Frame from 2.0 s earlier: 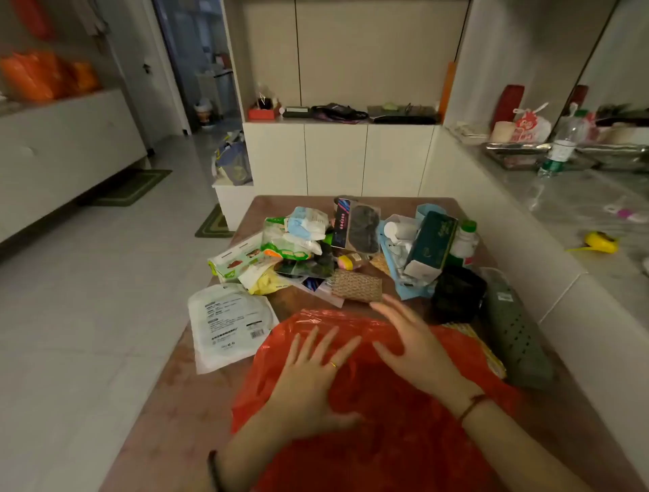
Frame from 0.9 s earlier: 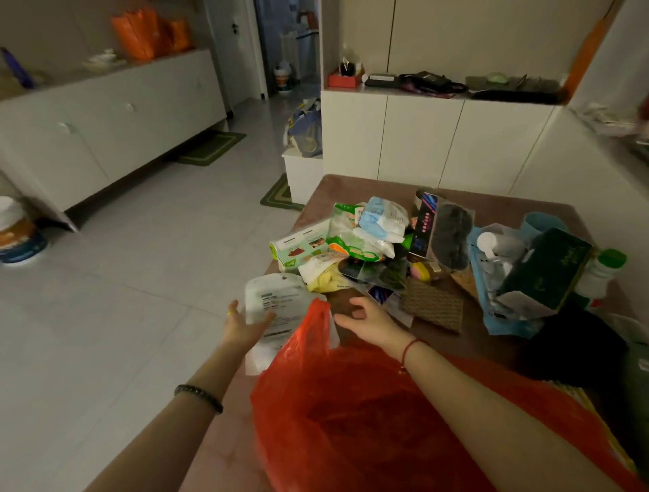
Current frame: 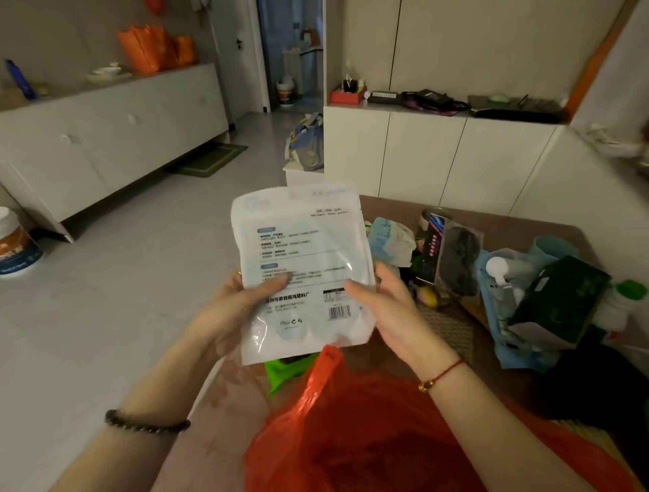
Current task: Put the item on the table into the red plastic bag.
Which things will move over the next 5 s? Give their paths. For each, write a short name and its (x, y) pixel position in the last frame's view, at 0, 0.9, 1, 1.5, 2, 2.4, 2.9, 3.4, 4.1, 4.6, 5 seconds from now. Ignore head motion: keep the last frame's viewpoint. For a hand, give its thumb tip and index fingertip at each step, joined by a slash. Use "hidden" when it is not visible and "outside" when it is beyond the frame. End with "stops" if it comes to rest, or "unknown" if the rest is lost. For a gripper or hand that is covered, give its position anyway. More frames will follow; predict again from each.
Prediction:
red plastic bag: (396, 441) (396, 441) (396, 441) (396, 441) (396, 441) (396, 441) (396, 441) (396, 441) (396, 441) (396, 441) outside
white printed pouch: (304, 272) (393, 311) (395, 310) (404, 339) (288, 305) (291, 312) (324, 332) (299, 332) (333, 334) (504, 431) (481, 453)
packaged dark eye mask: (450, 256) (467, 238) (472, 236) (391, 308) (251, 304) (258, 317) (299, 299) (264, 309) (303, 303) (493, 403) (456, 467)
packaged dark eye mask: (382, 298) (382, 298) (382, 298) (382, 298) (382, 298) (379, 293) (373, 300) (293, 310) (343, 303) (508, 417) (455, 479)
packaged black eye mask: (391, 326) (391, 326) (391, 326) (391, 326) (391, 326) (391, 326) (393, 322) (396, 318) (500, 324) (544, 426) (460, 472)
left hand: (298, 284)/(296, 267) (388, 319)/(389, 308) (392, 317)/(392, 304) (389, 305)/(397, 308) (271, 311)/(267, 306) (276, 320)/(270, 315) (330, 313)/(333, 311) (292, 315)/(290, 310) (335, 309)/(330, 298) (481, 381)/(478, 366) (346, 416)/(342, 394)
right hand: (344, 285)/(343, 262) (471, 266)/(472, 262) (479, 271)/(487, 262) (431, 328)/(440, 314) (388, 304)/(410, 293) (392, 302)/(398, 300) (408, 318)/(405, 293) (411, 299)/(414, 301) (493, 349)/(466, 341) (551, 410)/(560, 387) (486, 489)/(495, 472)

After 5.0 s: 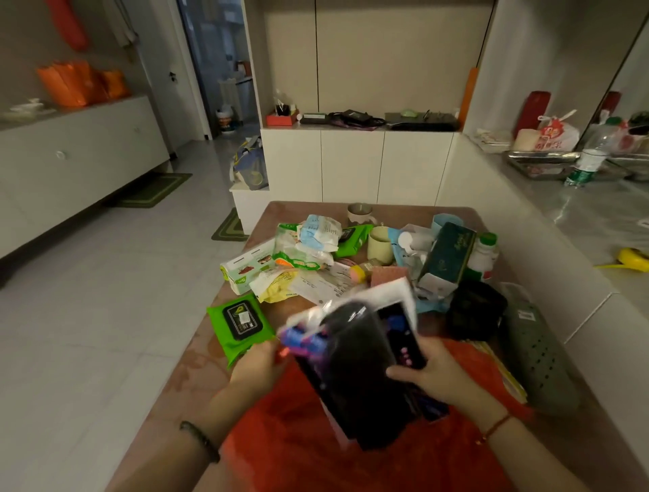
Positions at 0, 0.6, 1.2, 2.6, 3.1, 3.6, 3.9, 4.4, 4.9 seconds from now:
red plastic bag: (370, 441) (360, 409) (382, 416) (382, 416) (382, 416) (382, 416) (382, 416) (382, 416) (378, 405)
white printed pouch: (370, 340) (343, 381) (343, 353) (343, 353) hidden hidden hidden hidden hidden
packaged dark eye mask: (365, 365) (363, 403) hidden hidden hidden hidden hidden hidden hidden
packaged dark eye mask: (360, 367) (363, 402) hidden hidden hidden hidden hidden hidden hidden
packaged black eye mask: (370, 370) (367, 408) hidden hidden hidden (369, 415) (369, 415) (369, 415) hidden
white printed pouch with pink item: (322, 284) (322, 284) (316, 280) (309, 309) (326, 317) (329, 315) (354, 340) (378, 331) (350, 390)
beige woven sponge: (363, 288) (363, 288) (363, 288) (368, 252) (309, 298) (316, 291) (346, 316) (354, 326) hidden
pink woven sponge: (388, 276) (388, 276) (388, 276) (388, 276) (379, 302) (383, 251) (346, 283) (355, 322) hidden
left hand: (289, 359)/(287, 347) (237, 323)/(233, 332) (329, 306)/(318, 299) (293, 293)/(298, 288) (308, 290)/(308, 291) (315, 280)/(314, 284) (335, 286)/(343, 286) (293, 356)/(283, 322) (287, 311)/(285, 319)
right hand: (386, 374)/(386, 357) (365, 421)/(345, 355) (321, 311)/(327, 276) (370, 246)/(376, 238) (368, 281)/(373, 278) (383, 251)/(386, 245) (344, 278)/(379, 261) (359, 330)/(368, 275) (327, 400)/(323, 366)

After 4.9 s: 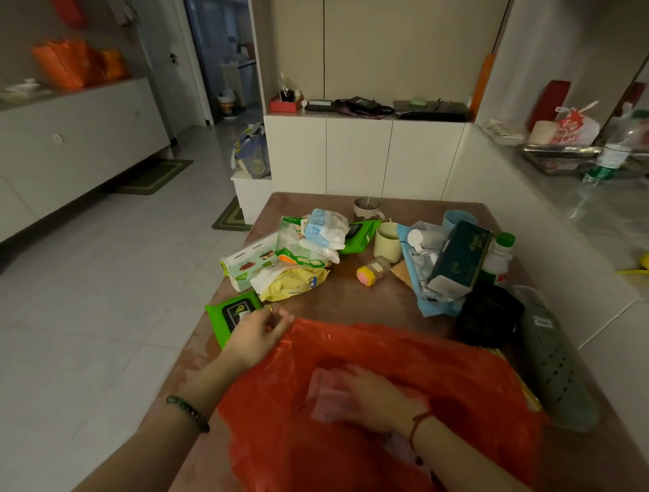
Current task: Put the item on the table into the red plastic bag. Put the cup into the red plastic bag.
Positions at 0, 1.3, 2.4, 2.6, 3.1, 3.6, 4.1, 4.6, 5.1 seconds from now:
red plastic bag: (380, 406) (378, 423) (306, 439) (327, 429) (371, 407) (360, 416) (351, 373) (349, 393) (352, 383)
white printed pouch with pink item: (355, 398) (406, 400) stops
yellow striped sponge: (517, 377) (463, 319) (399, 359) (390, 365) stops
green wipes pack with black lid: (236, 315) (236, 315) (238, 319) (248, 291) (324, 398) (335, 378) stops
left hand: (291, 315)/(288, 324) (327, 339)/(317, 336) (279, 359)/(271, 361) (276, 351)/(263, 354) (292, 304)/(286, 316) (297, 385)/(299, 337) (269, 264)/(276, 277) (287, 286)/(292, 287) (356, 311)/(355, 291)
right hand: (332, 411)/(328, 373) (474, 323)/(484, 295) (230, 339)/(255, 291) (246, 297)/(255, 272) (337, 406)/(325, 353) (425, 400)/(418, 340) (408, 302)/(398, 298) (421, 309)/(424, 299) (441, 282)/(445, 239)

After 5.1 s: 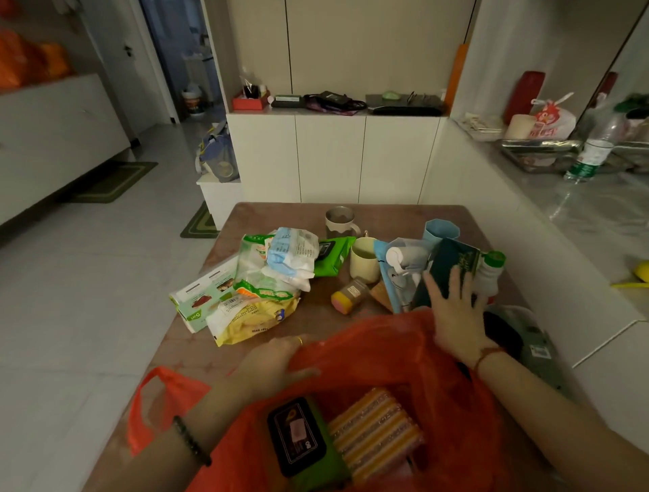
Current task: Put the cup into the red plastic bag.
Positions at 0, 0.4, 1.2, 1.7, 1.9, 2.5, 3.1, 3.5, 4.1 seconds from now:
red plastic bag: (335, 411) (360, 432) (347, 440) (355, 435) (356, 433) (377, 439) (353, 456) (361, 439) (354, 392)
dark green tissue pack: (448, 269) (448, 269) (389, 332) (417, 446) stops
black fabric bundle: (502, 333) (502, 333) (502, 333) (502, 333) (502, 333) (487, 352) (401, 376) (326, 426) (301, 375)
left hand: (326, 368)/(326, 336) (330, 371)/(336, 360) (322, 337)/(326, 344) (337, 334)/(343, 342) (351, 357)/(356, 368) (364, 361)/(366, 366) (333, 356)/(336, 357) (343, 350)/(343, 356) (335, 339)/(341, 336)
right hand: (425, 315)/(428, 264) (449, 364)/(426, 344) (404, 389)/(422, 307) (414, 371)/(404, 356) (418, 356)/(422, 308) (472, 335)/(494, 305) (414, 405)/(408, 330) (341, 404)/(331, 359) (407, 288)/(417, 280)

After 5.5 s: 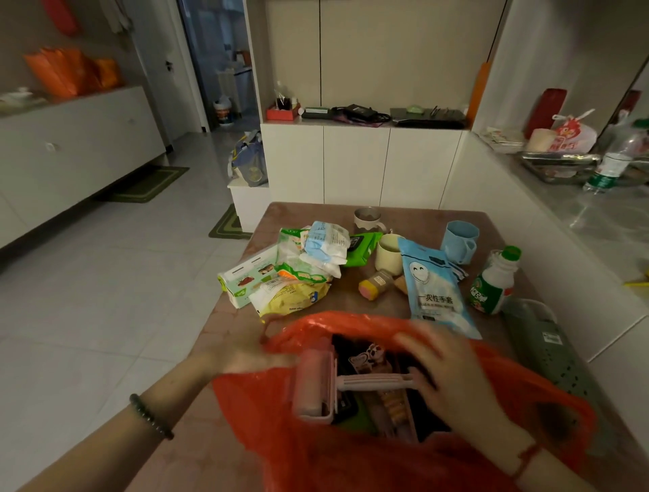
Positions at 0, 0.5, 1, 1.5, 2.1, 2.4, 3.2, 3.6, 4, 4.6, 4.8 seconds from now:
red plastic bag: (380, 406) (360, 392) (335, 381) (330, 340) (330, 340) (330, 340) (328, 351) (346, 348) (346, 348) (346, 348) (339, 382)
lint roller: (335, 382) (286, 359) (286, 359) (286, 359) (286, 359) (286, 359) (286, 359) hidden hidden hidden hidden
blue and white wipes pack: (327, 242) (327, 242) (327, 242) (325, 242) (331, 238) (344, 247) (323, 388) stops
green wipes pack with black lid: (362, 248) (362, 248) (362, 248) (362, 248) (362, 248) (362, 248) (362, 248) (356, 246) (369, 240) (375, 229) (386, 248)
left hand: (305, 358)/(294, 317) (250, 300)/(277, 303) (247, 322)/(255, 331) (310, 215)/(300, 225) (325, 213)/(318, 223) (331, 230)/(319, 213) (312, 298)/(322, 287) (327, 221)/(329, 231) (346, 220)/(351, 245) (366, 211)/(368, 214) (361, 307)/(356, 270)
right hand: (408, 382)/(397, 331) (449, 355)/(439, 349) (434, 347)/(440, 329) (329, 221)/(349, 224) (329, 238)/(343, 226) (341, 247)/(347, 211) (336, 255)/(325, 250) (348, 247)/(359, 254) (369, 249)/(376, 250) (403, 239)/(379, 225) (421, 271)/(399, 241)

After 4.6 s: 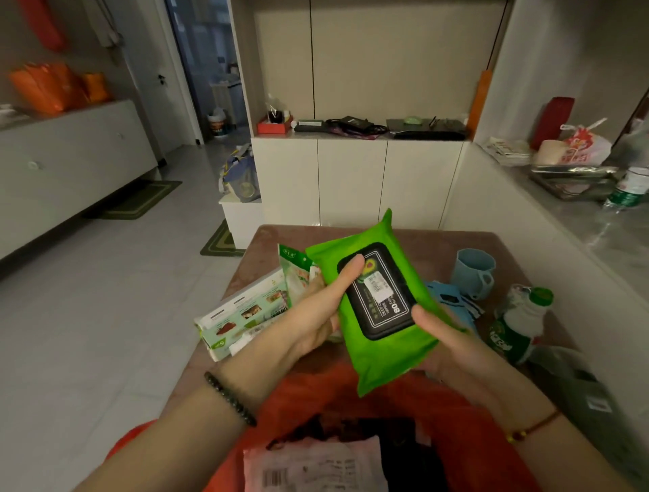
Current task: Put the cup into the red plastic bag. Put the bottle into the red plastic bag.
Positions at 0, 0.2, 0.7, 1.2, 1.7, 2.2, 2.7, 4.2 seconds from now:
red plastic bag: (355, 431) (337, 456) (330, 440) (339, 449) (488, 400) (488, 400) outside outside
green wipes pack with black lid: (379, 301) (398, 350) (312, 436) (307, 457) stops
white bottle with green cap and label: (519, 327) (519, 327) (519, 327) (519, 327) (521, 325) (539, 298) (418, 383) outside
left hand: (366, 266)/(367, 261) (362, 406)/(354, 337) (326, 381)/(321, 386) (350, 384)/(353, 376) (536, 319)/(504, 282) (567, 329)/(551, 273) (351, 389)/(325, 350) outside
right hand: (422, 327)/(383, 286) (455, 392)/(412, 314) (329, 398)/(336, 390) outside/(446, 491) (521, 313)/(526, 285) (544, 271)/(558, 234) (465, 268)/(452, 238) (359, 440)/(348, 449)

